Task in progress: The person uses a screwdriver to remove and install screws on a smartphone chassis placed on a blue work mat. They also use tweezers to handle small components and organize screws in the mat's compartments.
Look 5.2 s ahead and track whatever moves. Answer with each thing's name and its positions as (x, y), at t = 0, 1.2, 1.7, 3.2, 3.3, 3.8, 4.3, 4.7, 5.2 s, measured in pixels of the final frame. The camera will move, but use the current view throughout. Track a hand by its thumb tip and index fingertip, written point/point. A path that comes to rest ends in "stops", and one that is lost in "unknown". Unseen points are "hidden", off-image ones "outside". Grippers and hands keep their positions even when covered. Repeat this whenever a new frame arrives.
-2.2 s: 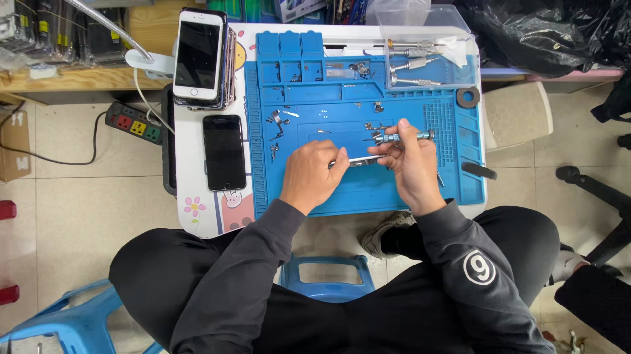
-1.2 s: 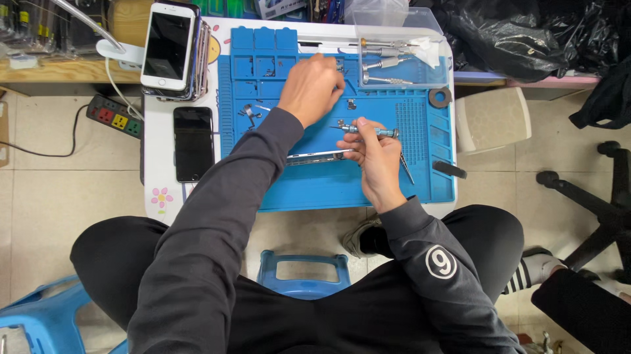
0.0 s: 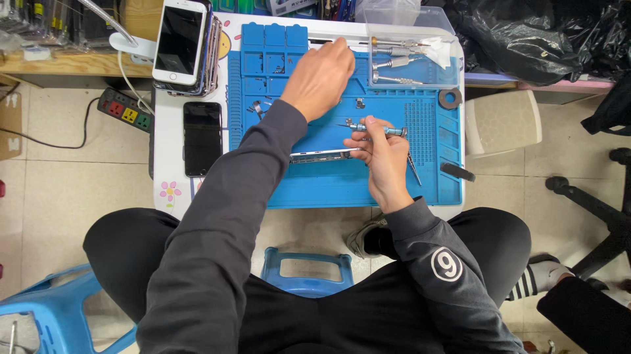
left hand: (345, 67)/(342, 73) (318, 129)/(321, 135) (320, 131)/(322, 135) (325, 136)/(324, 136) (325, 136)/(324, 136) (327, 139)/(325, 130) (322, 163)/(323, 145) (314, 156)/(322, 149) (314, 161)/(321, 149)
right hand: (369, 120)/(360, 123) (379, 115)/(373, 118) (354, 126)/(350, 128) (357, 125)/(353, 129) (357, 125)/(352, 130) (359, 125)/(354, 130) (361, 124)/(356, 128) (366, 121)/(378, 119) (408, 122)/(386, 127)

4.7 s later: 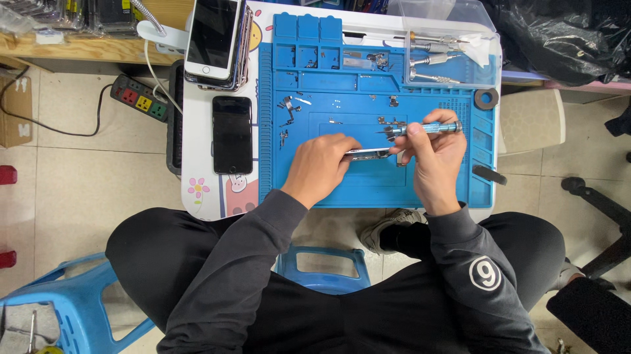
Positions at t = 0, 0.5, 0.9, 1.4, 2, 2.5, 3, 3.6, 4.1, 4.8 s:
light blue precision screwdriver: (420, 129) (428, 134) (420, 150) (389, 155) (384, 153) (383, 153) (382, 153) (365, 151) hidden hidden
right hand: (412, 124)/(422, 122) (460, 127)/(432, 130) (431, 137)/(420, 149) (375, 145)/(382, 154) (369, 144)/(374, 151) (368, 144)/(373, 150) (367, 145)/(372, 150) (364, 144)/(358, 140) (365, 139)/(359, 139) (362, 135)/(363, 139)

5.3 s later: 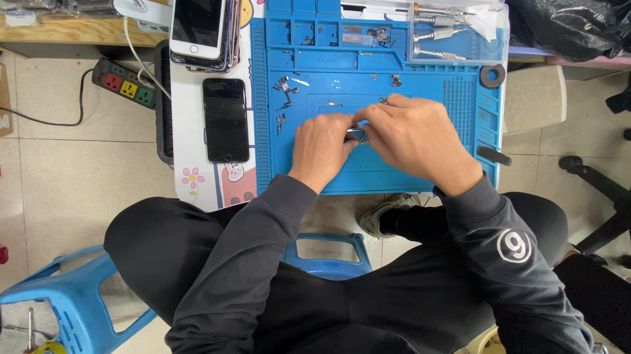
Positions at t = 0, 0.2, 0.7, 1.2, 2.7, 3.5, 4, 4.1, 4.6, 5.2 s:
light blue precision screwdriver: hidden hidden hidden hidden hidden hidden (417, 125) (415, 120) (457, 96) (452, 83)
left hand: (350, 141)/(354, 124) (351, 140)/(351, 130) (350, 139)/(350, 132) (349, 140)/(349, 134) (346, 141)/(354, 129) (349, 139)/(353, 127) (349, 141)/(358, 126) (349, 142)/(358, 126) (362, 145)/(361, 131) (367, 121)/(351, 150)
right hand: (368, 121)/(370, 124) (364, 124)/(366, 119) (371, 124)/(366, 121) (367, 126)/(369, 122) (368, 126)/(364, 118) (372, 130)/(366, 120) (399, 113)/(403, 118) (427, 103)/(425, 111) (490, 65)/(471, 89) (486, 65)/(454, 77)

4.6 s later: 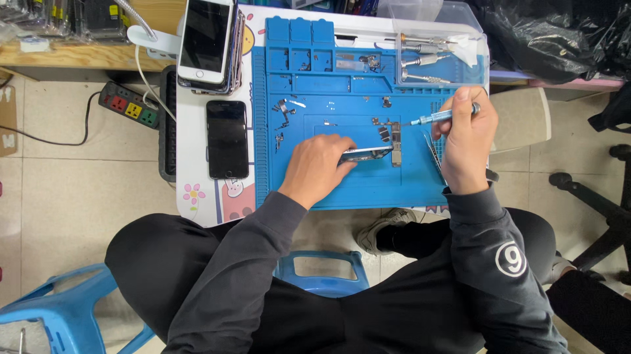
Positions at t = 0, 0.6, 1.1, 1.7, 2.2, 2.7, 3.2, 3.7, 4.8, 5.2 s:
light blue precision screwdriver: (440, 116) (434, 105) (412, 129) (422, 124) (409, 131) stops
left hand: (354, 162)/(353, 149) (358, 139)/(343, 166) (358, 140)/(346, 167) (355, 139)/(344, 166) (358, 139)/(348, 164) (348, 116)/(350, 117) (370, 78)/(372, 78) (376, 74)/(377, 82) (377, 70)/(374, 78) (384, 63)/(384, 74)
right hand: (467, 88)/(452, 110) (463, 88)/(436, 99) (433, 107)/(411, 125) (414, 113)/(401, 120) (408, 121)/(395, 126) stops

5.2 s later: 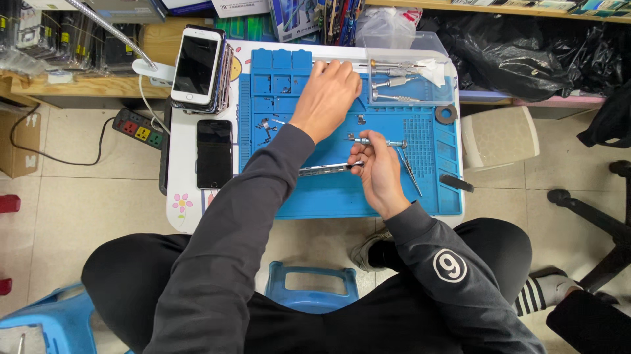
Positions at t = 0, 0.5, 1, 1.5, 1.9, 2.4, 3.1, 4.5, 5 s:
light blue precision screwdriver: (378, 142) (379, 144) (368, 147) (370, 145) (384, 134) (369, 138) (363, 141) (368, 138) (374, 132)
left hand: (348, 84)/(348, 93) (319, 152)/(322, 155) (321, 153)/(321, 156) (320, 149)/(321, 153) (323, 153)/(323, 158) (313, 141)/(319, 147) (314, 141)/(320, 146) (325, 165)/(326, 151) (309, 168)/(318, 160)
right hand: (371, 133)/(360, 137) (374, 134)/(362, 137) (362, 139)/(351, 142) (364, 135)/(352, 140) (378, 124)/(363, 128) (358, 131)/(353, 134) (348, 136)/(345, 140) (355, 131)/(352, 135) (372, 126)/(362, 132)

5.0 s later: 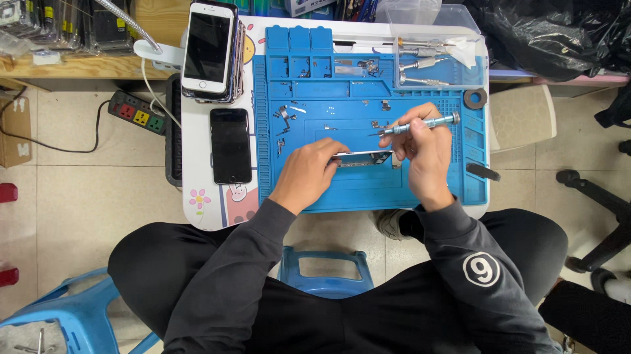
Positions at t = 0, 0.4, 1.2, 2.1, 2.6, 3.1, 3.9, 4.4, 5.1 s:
light blue precision screwdriver: (416, 125) (388, 143) (366, 146) (362, 147) (361, 150) hidden hidden hidden hidden
opened smartphone chassis: (355, 158) (350, 158) (343, 158) stops
right hand: (416, 118)/(401, 124) (367, 146)/(369, 152) (352, 144)/(356, 151) (351, 144)/(356, 150) (348, 144)/(347, 139) (344, 141)/(344, 139) (343, 137)/(341, 131) (351, 138)/(341, 135) (340, 135)/(343, 136)

